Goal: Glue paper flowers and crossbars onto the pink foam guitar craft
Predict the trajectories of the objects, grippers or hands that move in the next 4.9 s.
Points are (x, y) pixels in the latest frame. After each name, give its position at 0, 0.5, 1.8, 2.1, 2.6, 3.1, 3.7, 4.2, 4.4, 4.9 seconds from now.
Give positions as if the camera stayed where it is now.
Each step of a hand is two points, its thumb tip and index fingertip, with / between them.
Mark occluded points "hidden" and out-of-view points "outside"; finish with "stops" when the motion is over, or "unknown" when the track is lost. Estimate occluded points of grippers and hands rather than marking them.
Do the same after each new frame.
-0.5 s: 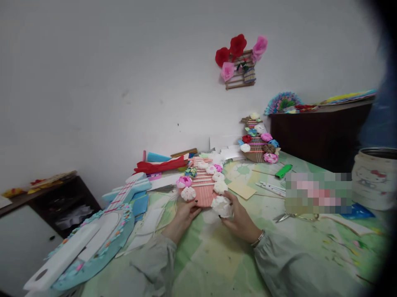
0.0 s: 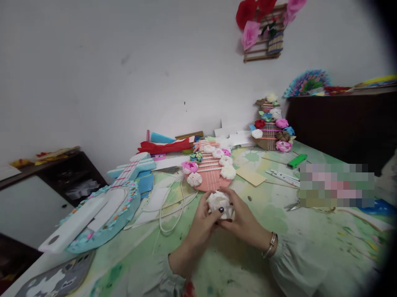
white paper flower: (220, 205) (216, 208) (215, 221) (213, 218) (214, 219) (217, 221) (213, 218) (212, 216) (213, 217) (215, 211)
left hand: (223, 208)/(214, 191) (213, 209)/(214, 194) (213, 224)/(215, 205) (209, 222)/(213, 205) (213, 224)/(215, 205) (213, 224)/(217, 207) (216, 215)/(213, 206) (212, 210)/(212, 201) (212, 208)/(213, 201) (222, 229)/(212, 197)
right hand: (220, 218)/(220, 189) (225, 219)/(222, 196) (232, 213)/(230, 214) (247, 196)/(245, 199) (224, 216)/(220, 215) (223, 218)/(221, 221) (252, 189)/(250, 194) (227, 223)/(221, 217) (226, 221)/(224, 220) (226, 213)/(227, 216)

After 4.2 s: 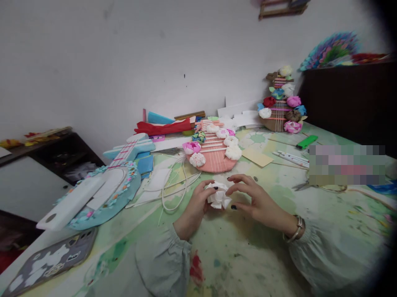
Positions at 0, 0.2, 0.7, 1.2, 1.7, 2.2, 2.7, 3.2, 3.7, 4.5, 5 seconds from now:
white paper flower: (218, 196) (220, 197) (221, 190) (223, 192) (224, 197) (225, 200) (226, 200) (226, 200) (220, 191) (224, 196) (225, 196)
left hand: (218, 190)/(217, 181) (219, 188)/(218, 182) (230, 209)/(218, 177) (231, 206)/(228, 191) (229, 209)/(231, 201) (232, 216)/(234, 199) (225, 216)/(226, 184) (233, 224)/(226, 182) (226, 202)/(218, 179) (228, 208)/(224, 183) (228, 209)/(223, 184)
right hand: (234, 202)/(228, 197) (233, 200)/(231, 200) (234, 193)/(234, 196) (235, 193)/(233, 194) (235, 201)/(233, 203) (241, 196)/(239, 197) (242, 214)/(246, 214) (235, 207)/(242, 214) (229, 165)/(229, 167) (226, 158)/(227, 161) (223, 156)/(224, 160)

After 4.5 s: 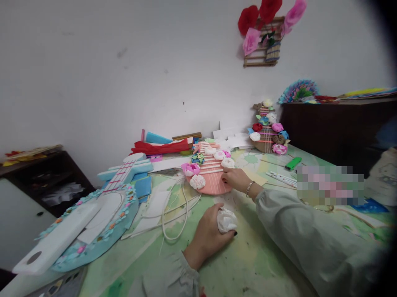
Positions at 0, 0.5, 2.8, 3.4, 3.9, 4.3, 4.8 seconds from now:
white paper flower: (226, 220) (228, 220) (218, 171) (217, 165) (211, 167) (209, 157) (208, 158)
pink foam guitar with flowers: (211, 169) (211, 169) hidden (206, 158) stops
left hand: (232, 233)/(225, 206) (232, 235)/(225, 207) (221, 177)/(214, 162) (219, 170)/(212, 161) (216, 170)/(205, 160) (211, 163)/(205, 153) (214, 163)/(205, 154)

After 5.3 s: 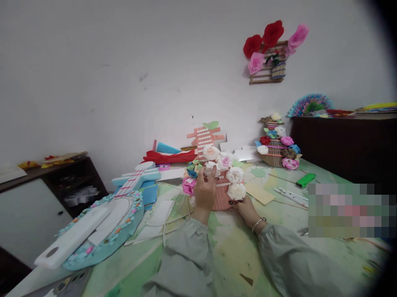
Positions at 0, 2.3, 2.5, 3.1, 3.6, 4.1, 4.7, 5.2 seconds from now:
white paper flower: (211, 169) (221, 163) (221, 163) (216, 168) (214, 170) (214, 171) (209, 167) (214, 167)
pink foam guitar with flowers: (212, 171) hidden (220, 169) (214, 170) stops
left hand: (215, 178)/(215, 167) (253, 215)/(253, 214) (248, 208)/(248, 205) (214, 177)/(210, 158) (214, 176)/(209, 162) (218, 176)/(210, 163) (216, 168)/(204, 161) (216, 173)/(211, 162)

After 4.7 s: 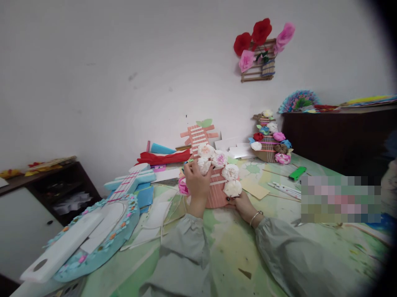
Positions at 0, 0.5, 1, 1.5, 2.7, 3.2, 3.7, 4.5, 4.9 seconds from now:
white paper flower: (205, 165) (209, 165) (209, 165) (209, 166) (207, 165) (209, 166) (209, 166) (210, 166) (210, 175)
left hand: (212, 166)/(199, 159) (211, 171)/(206, 160) (206, 173)/(202, 157) (207, 175)/(205, 158) (209, 172)/(202, 159) (211, 174)/(202, 159) (210, 173)/(203, 159) (211, 175)/(204, 158) (215, 179)/(216, 167)

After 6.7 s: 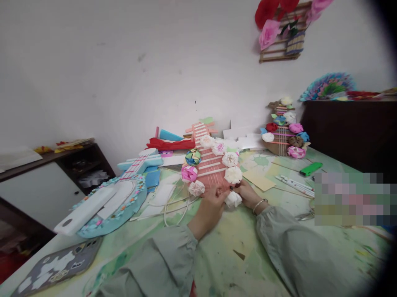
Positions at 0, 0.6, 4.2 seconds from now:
pink foam guitar with flowers: (211, 163) hidden (215, 190)

